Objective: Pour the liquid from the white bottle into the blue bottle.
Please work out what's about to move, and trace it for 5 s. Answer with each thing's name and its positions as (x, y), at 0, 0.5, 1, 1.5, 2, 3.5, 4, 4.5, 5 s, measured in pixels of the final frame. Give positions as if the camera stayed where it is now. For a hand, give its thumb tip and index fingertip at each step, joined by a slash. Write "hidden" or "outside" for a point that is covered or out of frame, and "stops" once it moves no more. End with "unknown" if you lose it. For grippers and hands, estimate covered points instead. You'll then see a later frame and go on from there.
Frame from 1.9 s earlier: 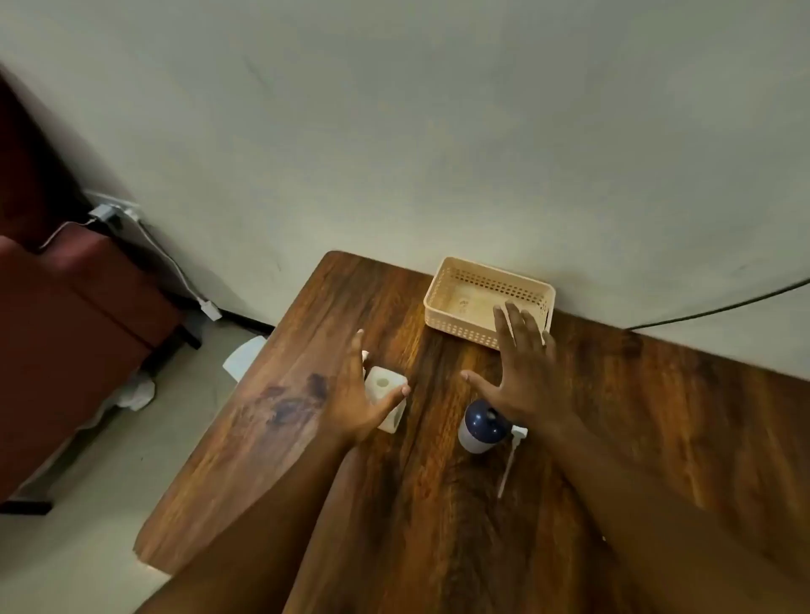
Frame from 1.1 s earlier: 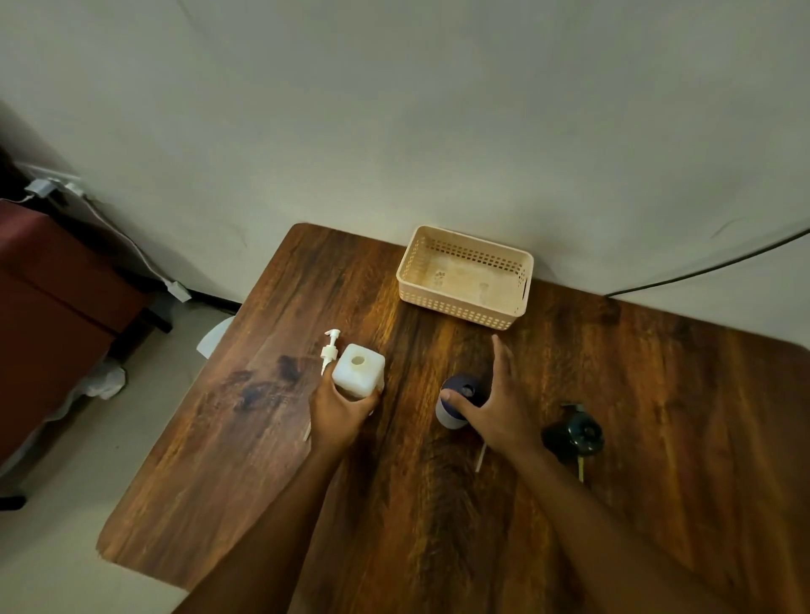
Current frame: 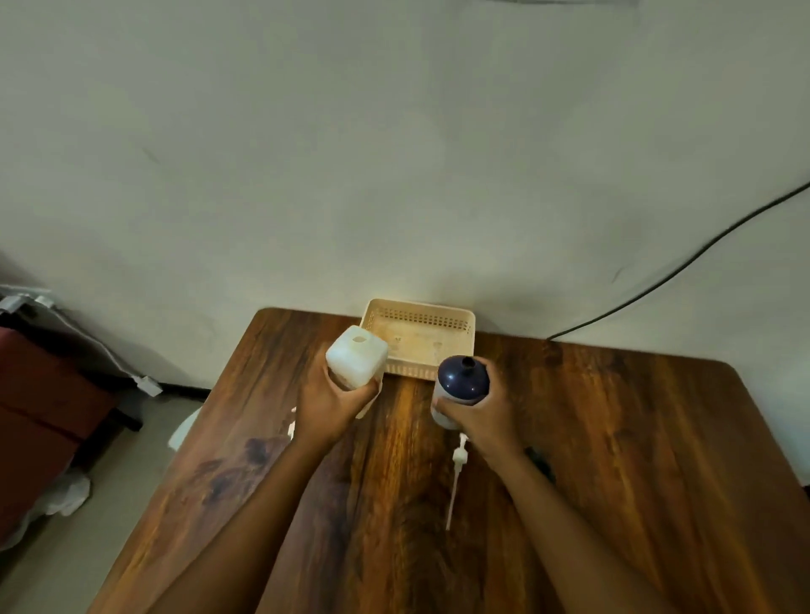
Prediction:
white square bottle: (358, 365) (403, 133) outside outside outside outside outside outside outside
blue patterned bottle: (459, 390) (551, 191) (673, 75) (708, 32) (704, 40) (703, 34) (707, 24) (705, 25) (722, 7)
left hand: (382, 382)/(352, 348) (439, 151)/(394, 117) (502, 45)/outside (540, 6)/outside outside outside outside outside outside
right hand: (432, 402)/(464, 358) (504, 203)/(552, 139) (588, 96)/(665, 3) (609, 63)/outside (608, 59)/outside (607, 43)/outside (608, 36)/outside (614, 29)/outside (617, 20)/outside

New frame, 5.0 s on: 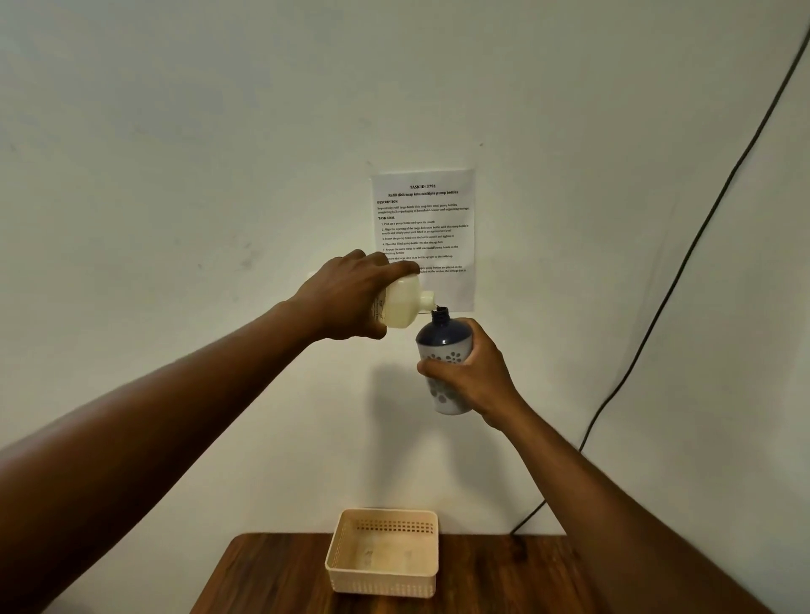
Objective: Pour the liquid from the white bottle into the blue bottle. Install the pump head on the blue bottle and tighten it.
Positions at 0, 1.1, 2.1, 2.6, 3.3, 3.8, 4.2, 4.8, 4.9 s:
white square bottle: (391, 301) (390, 297) (389, 295) (390, 294) (381, 301) (331, 411) (292, 531) outside outside
blue patterned bottle: (447, 361) (446, 359) (444, 359) (442, 359) (434, 360) (392, 421) (356, 520) (347, 576) (347, 579)
left hand: (384, 328)/(411, 263) (383, 323)/(411, 258) (381, 320)/(413, 255) (380, 318)/(413, 253) (381, 336)/(394, 274) (346, 420)/(328, 386) (303, 542)/(285, 507) outside outside
right hand: (420, 360)/(446, 325) (420, 355)/(446, 322) (418, 354)/(445, 322) (417, 356)/(443, 322) (407, 358)/(434, 324) (362, 428)/(392, 387) (326, 535)/(359, 481) (319, 592)/(352, 536) (320, 595)/(352, 539)

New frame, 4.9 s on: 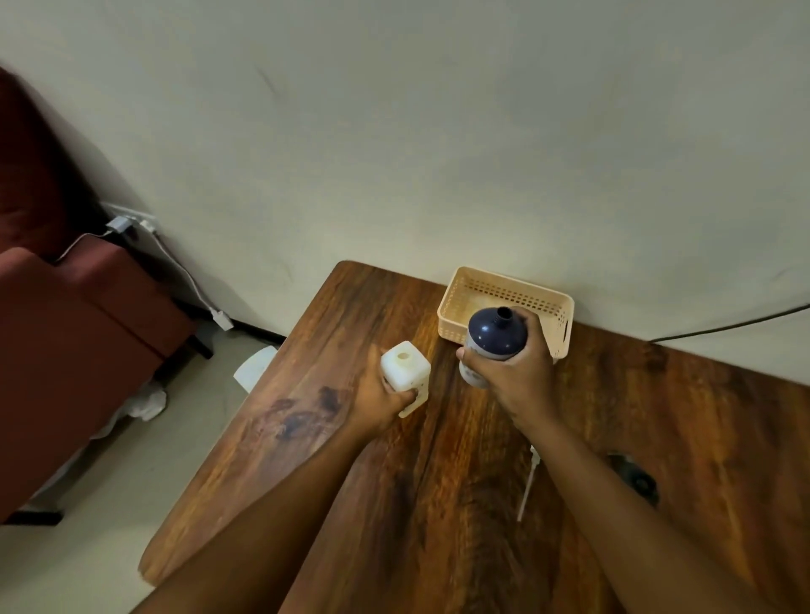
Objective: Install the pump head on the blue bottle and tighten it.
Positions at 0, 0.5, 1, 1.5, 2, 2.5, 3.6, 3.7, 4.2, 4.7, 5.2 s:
blue patterned bottle: (492, 346) (504, 340) (612, 346) (716, 386) (715, 398) (701, 349) (676, 225) (691, 213) (768, 144) (787, 125) outside
white pump head: (533, 465) (533, 465) (533, 465) (533, 465) (551, 436) (556, 319) outside outside outside outside outside
left hand: (414, 392)/(391, 357) (419, 408)/(392, 370) (519, 378)/(479, 322) (584, 442)/(558, 400) (550, 441)/(553, 432) (567, 317)/(561, 287) outside outside outside outside outside
right hand: (457, 352)/(503, 305) (469, 345)/(516, 301) (569, 349)/(628, 304) (671, 388)/(732, 348) (672, 401)/(729, 364) (651, 356)/(720, 306) (623, 212)/(701, 145) (633, 201)/(719, 132) (703, 115)/(808, 49) (727, 84)/outside (767, 67)/outside

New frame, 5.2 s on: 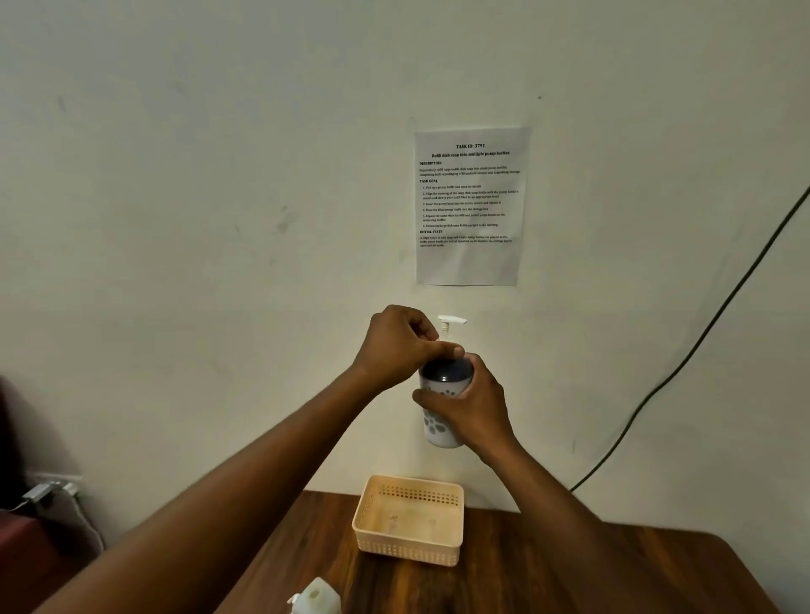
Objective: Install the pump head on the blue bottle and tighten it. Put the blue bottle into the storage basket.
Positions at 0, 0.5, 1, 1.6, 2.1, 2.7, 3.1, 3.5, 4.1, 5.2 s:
blue patterned bottle: (445, 395) (445, 386) (448, 378) (449, 375) (453, 378) (432, 403) (398, 433) (381, 466) (378, 490) (381, 494)
white pump head: (447, 335) (443, 320) (444, 311) (450, 310) (452, 314) (431, 352) (401, 396) (383, 440) (381, 474) (381, 469)
left hand: (460, 349)/(433, 345) (460, 330)/(438, 327) (459, 321)/(441, 320) (459, 319)/(450, 315) (465, 325)/(457, 328) (398, 352)/(385, 326) (361, 400)/(350, 375) (355, 440)/(346, 416) (351, 463)/(343, 440) (338, 509)/(318, 477)
right hand: (412, 388)/(451, 358) (412, 377)/(449, 344) (417, 370)/(452, 336) (418, 367)/(451, 335) (420, 370)/(453, 340) (405, 401)/(431, 362) (376, 438)/(399, 402) (363, 475)/(382, 442) (363, 502)/(381, 474) (365, 543)/(390, 488)

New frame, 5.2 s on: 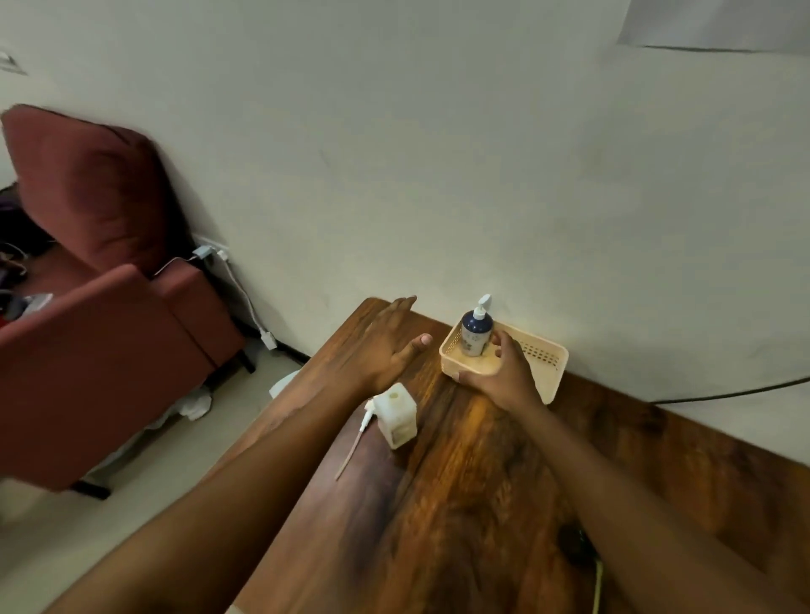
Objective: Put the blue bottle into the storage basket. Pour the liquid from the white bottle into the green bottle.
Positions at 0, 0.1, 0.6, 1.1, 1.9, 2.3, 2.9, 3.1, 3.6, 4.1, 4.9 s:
white square bottle: (396, 415) (396, 415) (400, 409) (415, 409) (534, 465) (525, 470) (532, 370) (539, 295) (546, 189) (551, 156) (568, 127)
dark green bottle: (576, 543) (576, 543) (576, 543) (576, 543) (576, 543) (580, 531) (609, 402) (628, 339) (652, 242) (653, 225) (664, 229)
left hand: (429, 332)/(414, 294) (422, 349)/(403, 307) (420, 422)/(389, 378) (430, 419)/(409, 392) (558, 493)/(532, 438) (543, 498)/(522, 446) (556, 386)/(539, 334) (563, 318)/(541, 262) (579, 192)/(578, 127) (588, 176)/(623, 68) (591, 162)/(663, 39)
right hand: (452, 372)/(491, 328) (446, 384)/(487, 336) (441, 414)/(478, 370) (464, 402)/(503, 365) (585, 533)/(628, 478) (565, 547)/(591, 505) (587, 411)/(625, 373) (603, 343)/(650, 304) (621, 240)/(668, 191) (617, 222)/(677, 162) (631, 226)/(699, 159)

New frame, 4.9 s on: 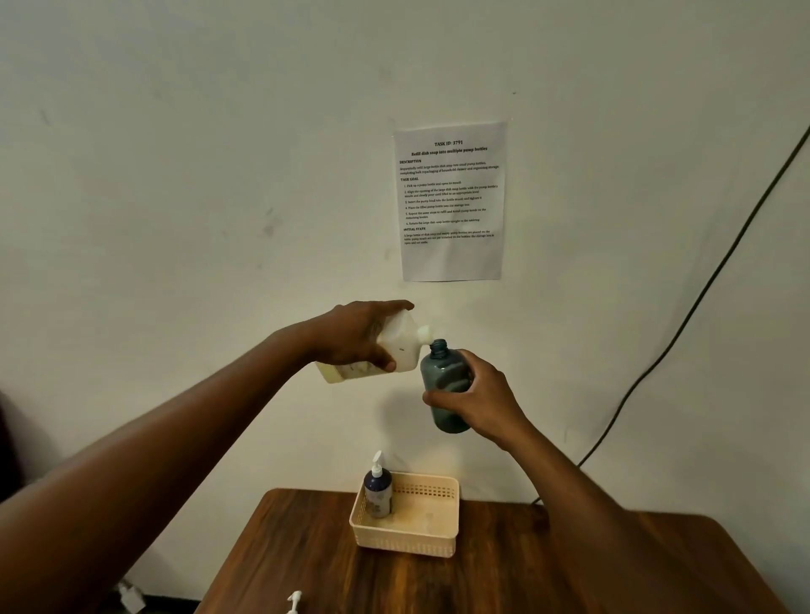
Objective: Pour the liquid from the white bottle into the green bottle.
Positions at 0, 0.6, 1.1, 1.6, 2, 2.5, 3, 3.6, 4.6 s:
white square bottle: (377, 347) (378, 338) (381, 334) (381, 330) (386, 327) stops
left hand: (393, 365)/(407, 303) (385, 359)/(416, 302) (382, 356)/(421, 304) (379, 351)/(426, 304) (382, 347)/(429, 300) (380, 345)/(429, 299) stops

